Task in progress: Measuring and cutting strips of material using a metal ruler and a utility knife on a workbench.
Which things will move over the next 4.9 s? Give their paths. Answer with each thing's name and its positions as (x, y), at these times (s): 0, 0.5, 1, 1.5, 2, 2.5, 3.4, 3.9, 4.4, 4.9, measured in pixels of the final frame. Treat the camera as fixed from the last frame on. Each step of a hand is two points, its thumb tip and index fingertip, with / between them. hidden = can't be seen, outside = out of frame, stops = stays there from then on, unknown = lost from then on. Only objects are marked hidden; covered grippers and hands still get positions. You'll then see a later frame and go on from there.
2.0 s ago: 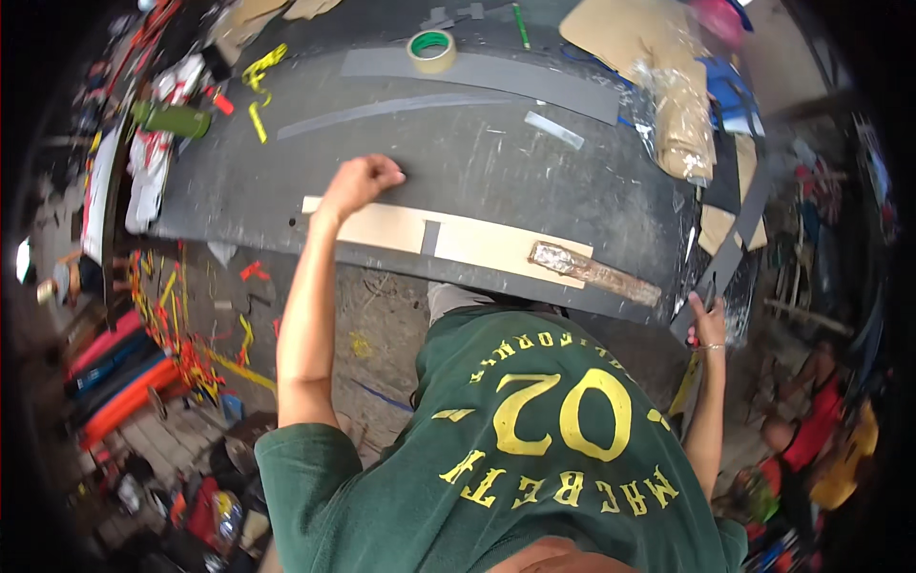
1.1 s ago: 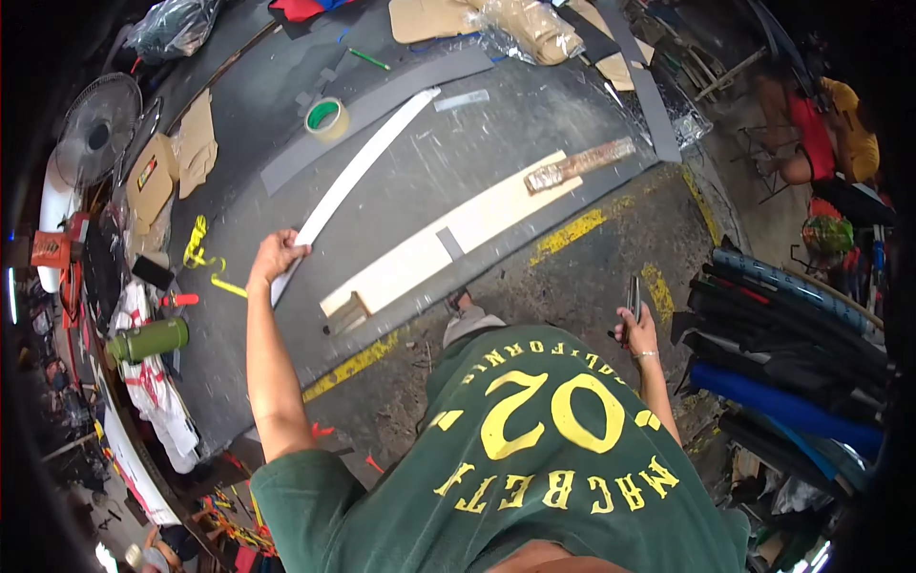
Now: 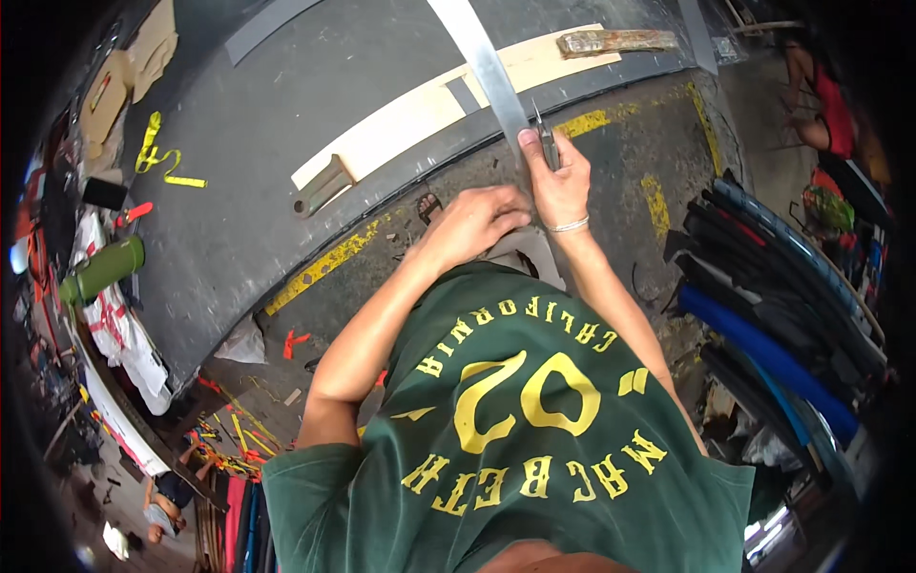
long metal ruler: (501, 100) (477, 113) (494, 119) (498, 122) (501, 120) (502, 120) (502, 121) (510, 114) (505, 120) (504, 123)
utility knife: (547, 142) (517, 167) (531, 146) (533, 142) (536, 143) (536, 143) (539, 143) (542, 143) (544, 143) (512, 109)
left hand: (525, 214)/(523, 203) (471, 126)/(447, 84) (485, 123)/(454, 74) (486, 123)/(458, 73) stops
right hand: (526, 134)/(531, 148) (503, 165)/(511, 171) (509, 153)/(510, 161) (508, 153)/(512, 162) (510, 154)/(514, 163) (509, 154)/(513, 163) (514, 151)/(517, 162) (515, 151)/(518, 163) (521, 153)/(528, 156) (530, 138)/(523, 94)

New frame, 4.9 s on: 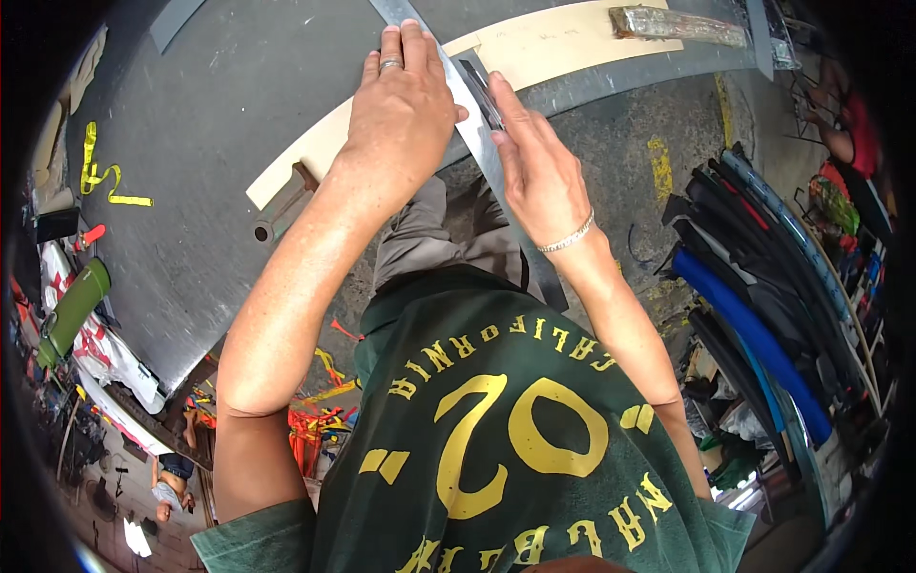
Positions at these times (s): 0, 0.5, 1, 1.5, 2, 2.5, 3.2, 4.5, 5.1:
utility knife: (484, 97) (481, 96) (479, 92) (490, 112) (514, 143) (484, 97) stops
left hand: (459, 102)/(428, 34) (477, 98)/(448, 29) (485, 97)/(456, 25) (489, 103)/(459, 27) (458, 107)/(430, 37) (471, 96)/(445, 30) (460, 104)/(436, 38) (490, 102)/(460, 28) (468, 100)/(448, 64)
right hand: (508, 138)/(501, 78) (508, 129)/(490, 73) (510, 129)/(492, 73) (520, 158)/(502, 98) (533, 181)/(527, 121) (510, 131)/(494, 77) (510, 137)/(490, 78) (508, 128)/(494, 74) (513, 127)/(500, 74)

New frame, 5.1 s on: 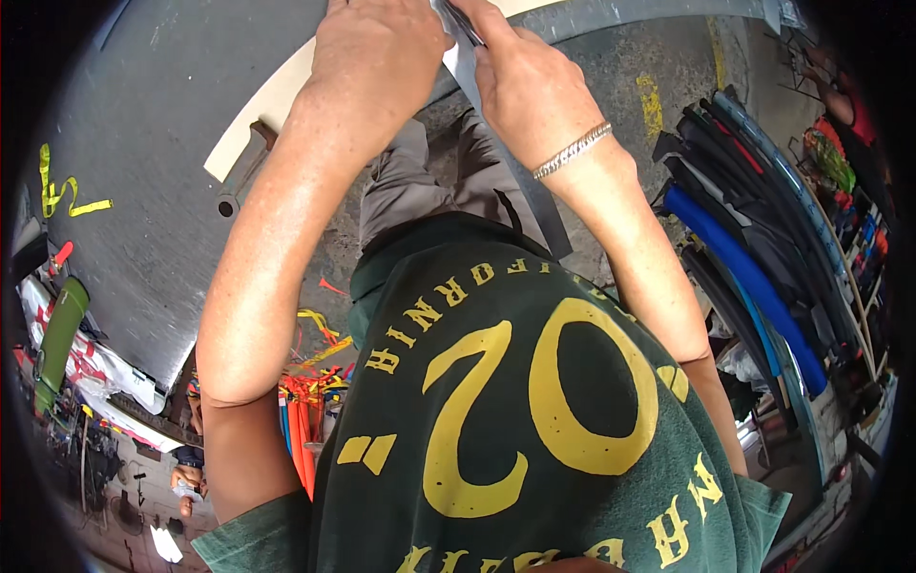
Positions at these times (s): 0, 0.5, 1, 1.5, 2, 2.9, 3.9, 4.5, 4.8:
long metal ruler: (462, 66) (467, 68) (456, 60) (477, 12) (494, 24) stops
utility knife: (464, 26) (491, 70) (518, 105) (566, 93) (549, 46) (553, 40) stops
left hand: (443, 33)/outside (466, 41)/outside (448, 37)/outside outside outside outside outside stops
right hand: (498, 59)/(479, 2) (515, 107)/(496, 46) (506, 110)/(519, 92) (542, 101)/(545, 107) (517, 52)/(526, 65) stops

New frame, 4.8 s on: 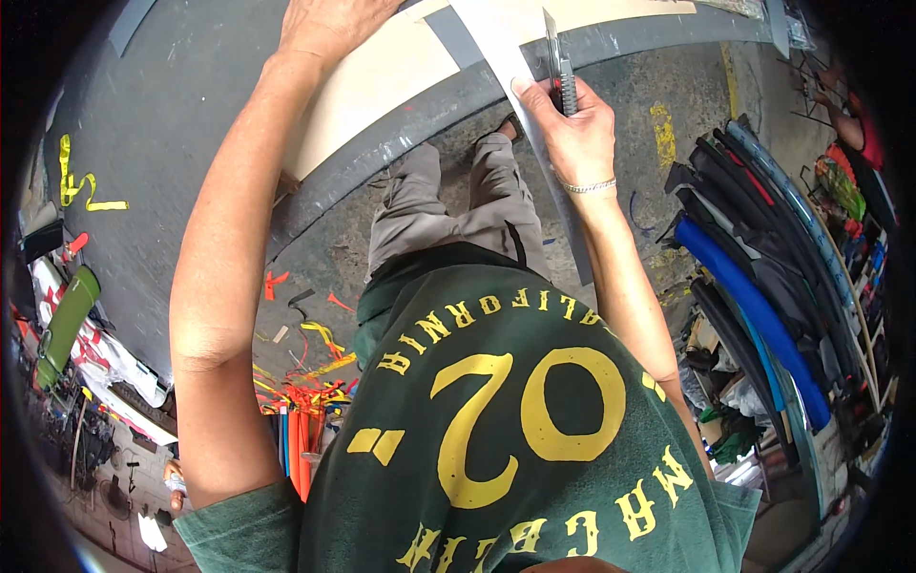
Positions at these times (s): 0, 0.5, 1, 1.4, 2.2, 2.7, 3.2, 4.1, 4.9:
utility knife: (563, 74) (559, 76) (485, 55) (484, 53) (492, 68) (518, 103) (485, 54) (533, 123) (485, 52)
left hand: outside outside outside stops
right hand: (523, 81)/(535, 99) (527, 86)/(542, 91) (514, 96)/(497, 29) (513, 88)/(493, 25) (523, 111)/(500, 44) (536, 135)/(523, 74) (508, 88)/(487, 27) (543, 156)/(531, 91) (516, 95)/(502, 28)

